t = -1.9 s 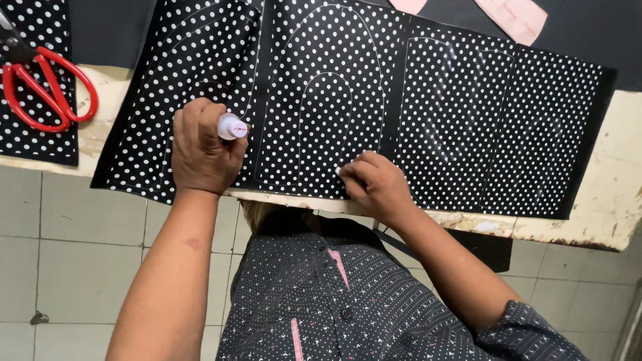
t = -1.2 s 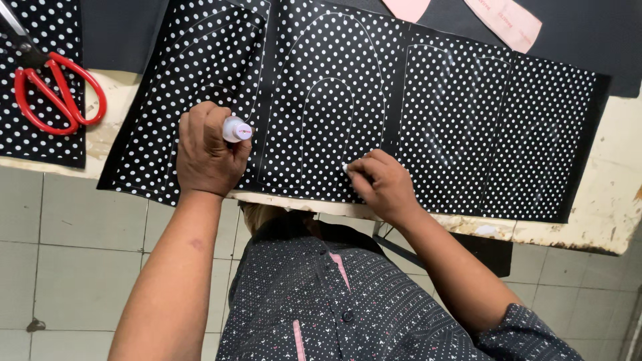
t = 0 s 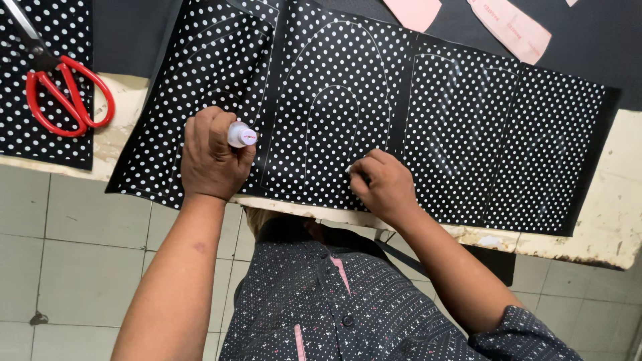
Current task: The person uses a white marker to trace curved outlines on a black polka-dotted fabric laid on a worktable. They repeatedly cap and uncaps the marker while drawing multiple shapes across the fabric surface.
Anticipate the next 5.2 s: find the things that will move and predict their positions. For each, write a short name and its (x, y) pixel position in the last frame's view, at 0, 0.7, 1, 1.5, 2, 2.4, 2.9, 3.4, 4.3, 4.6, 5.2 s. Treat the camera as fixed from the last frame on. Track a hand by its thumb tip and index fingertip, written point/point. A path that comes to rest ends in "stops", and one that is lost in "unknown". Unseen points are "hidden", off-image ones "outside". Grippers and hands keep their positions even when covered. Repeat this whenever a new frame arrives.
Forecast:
small white wiping pad: (350, 169) (347, 150) (347, 148) (349, 138) (361, 147) (352, 128) (363, 140) (359, 126) (359, 111) (358, 107) (359, 94)
right hand: (353, 170)/(354, 170) (354, 156)/(354, 156) (353, 155)/(354, 155) (354, 144)/(354, 144) (366, 148)/(367, 148) (357, 133)/(358, 131) (368, 142)/(369, 140) (364, 129)/(365, 128) (364, 114)/(368, 113) (363, 112)/(366, 112) (362, 96)/(363, 95)

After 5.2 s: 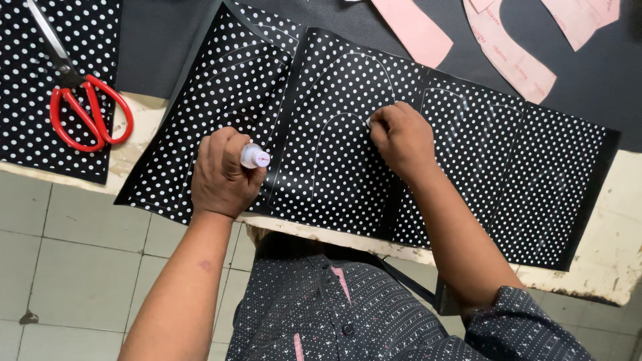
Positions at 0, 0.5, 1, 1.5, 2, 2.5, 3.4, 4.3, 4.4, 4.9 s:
small plastic bottle with red label: (251, 156) (251, 156) (251, 156) (253, 156) (253, 156) (251, 157) (267, 159) (270, 161) (271, 163) (249, 150)
small white wiping pad: (369, 121) (378, 110) (365, 115) (362, 114) (357, 113) (387, 129) (362, 142) (301, 169) (301, 177) (348, 123)
left hand: (264, 156)/(246, 137) (266, 156)/(246, 137) (267, 155)/(246, 138) (265, 155)/(246, 138) (267, 156)/(246, 139) (262, 156)/(246, 138) (270, 164)/(261, 138) (260, 169)/(279, 143) (262, 170)/(285, 148) (259, 158)/(245, 131)
right hand: (372, 124)/(372, 123) (380, 112)/(383, 109) (370, 117)/(371, 115) (368, 114)/(371, 112) (361, 115)/(362, 114) (393, 131)/(392, 129) (364, 144)/(366, 147) (304, 170)/(300, 170) (307, 173)/(300, 174) (348, 125)/(350, 122)

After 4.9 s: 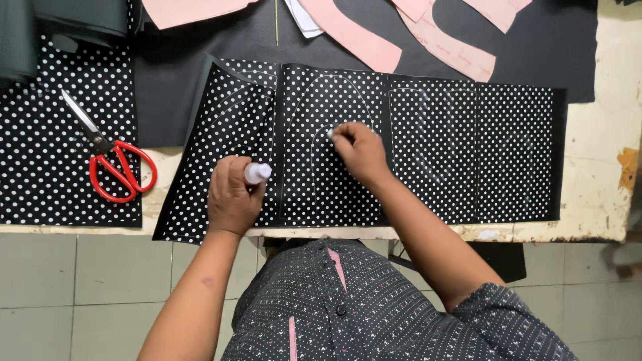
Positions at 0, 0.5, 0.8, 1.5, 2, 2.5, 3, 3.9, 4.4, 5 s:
small white wiping pad: (331, 133) (329, 122) (323, 129) (329, 127) (318, 131) (322, 138) (319, 138) (319, 152) (322, 155) (317, 157)
right hand: (332, 135)/(333, 133) (328, 121)/(330, 120) (325, 124)/(328, 124) (327, 131)/(329, 131) (320, 134)/(321, 133) (323, 138)/(324, 139) (319, 139)/(320, 138) (320, 152)/(322, 151) (323, 159)/(325, 156) (319, 161)/(319, 159)

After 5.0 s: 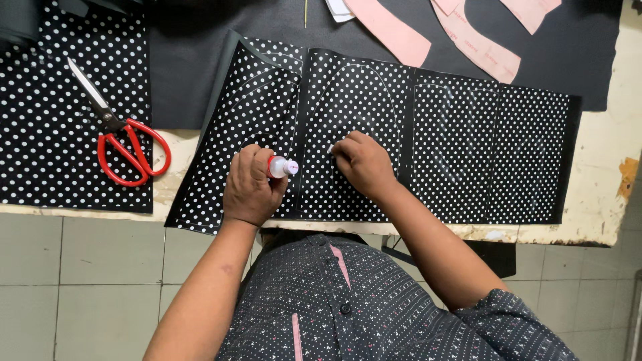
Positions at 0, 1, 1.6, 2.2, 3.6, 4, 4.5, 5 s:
small white wiping pad: (332, 148) (332, 158) (333, 169) (331, 167) (337, 189) (334, 183) (344, 191) (336, 203)
right hand: (334, 152)/(334, 150) (335, 164)/(335, 162) (335, 174)/(337, 173) (335, 175)/(336, 171) (337, 192)/(338, 188) (336, 190)/(338, 188) (347, 193)/(349, 191) (339, 207)/(341, 206)

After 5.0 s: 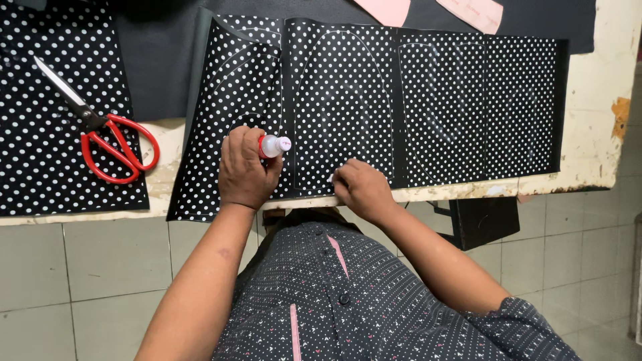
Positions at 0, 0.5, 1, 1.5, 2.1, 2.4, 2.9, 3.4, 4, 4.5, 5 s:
small plastic bottle with red label: (270, 146) (271, 147) (270, 146) (265, 145) (253, 156) (251, 158) (251, 161) (306, 159) (251, 132) (287, 152) (291, 156)
small white wiping pad: (332, 178) (336, 146) (331, 168) (355, 146) (519, 159) (576, 135) (571, 121) (547, 128) (519, 136) (431, 157) (413, 159)
long black polka-dot fabric strip with traced outlines: (354, 109) (354, 109) (354, 109) (354, 109) (354, 109) (354, 109) (342, 109) (405, 115) (438, 119) stops
left hand: (279, 145)/(262, 124) (280, 145)/(261, 123) (281, 145)/(262, 123) (282, 143)/(261, 123) (266, 150)/(248, 135) (248, 153)/(238, 146) (255, 153)/(239, 145) (307, 152)/(298, 147) (255, 131)/(238, 126) (300, 146)/(283, 129) (310, 157)/(290, 142)
right hand: (335, 182)/(337, 180) (338, 147)/(340, 146) (331, 170)/(333, 168) (355, 143)/(350, 139) (510, 140)/(529, 135) (563, 119)/(594, 109) (559, 112)/(575, 98) outside (520, 132)/(520, 126) (429, 157)/(426, 152) (415, 160)/(406, 156)

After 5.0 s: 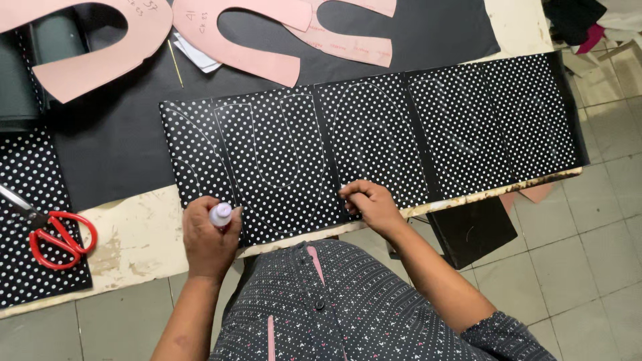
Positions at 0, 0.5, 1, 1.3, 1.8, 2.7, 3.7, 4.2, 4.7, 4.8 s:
small plastic bottle with red label: (220, 215) (289, 208) (347, 187) (348, 186) (345, 187) (347, 186) (316, 192) (291, 197) (284, 197) (281, 195)
small white wiping pad: (344, 191) hidden hidden hidden hidden hidden hidden (308, 187) (317, 189) (314, 189)
left hand: (240, 211)/(215, 203) (301, 226)/(285, 201) (174, 237)/(166, 252) (179, 237)/(208, 239) (203, 230)/(224, 219) (211, 194)/(229, 184) (231, 221)/(217, 201) (297, 214)/(286, 178) (294, 210)/(287, 184) (291, 207)/(284, 182)
right hand: (345, 192)/(338, 190) (285, 228)/(283, 205) (337, 192)/(344, 181) (340, 191)/(347, 178) (337, 193)/(345, 180) (338, 192)/(346, 179) (307, 204)/(315, 184) (315, 194)/(309, 186) stops

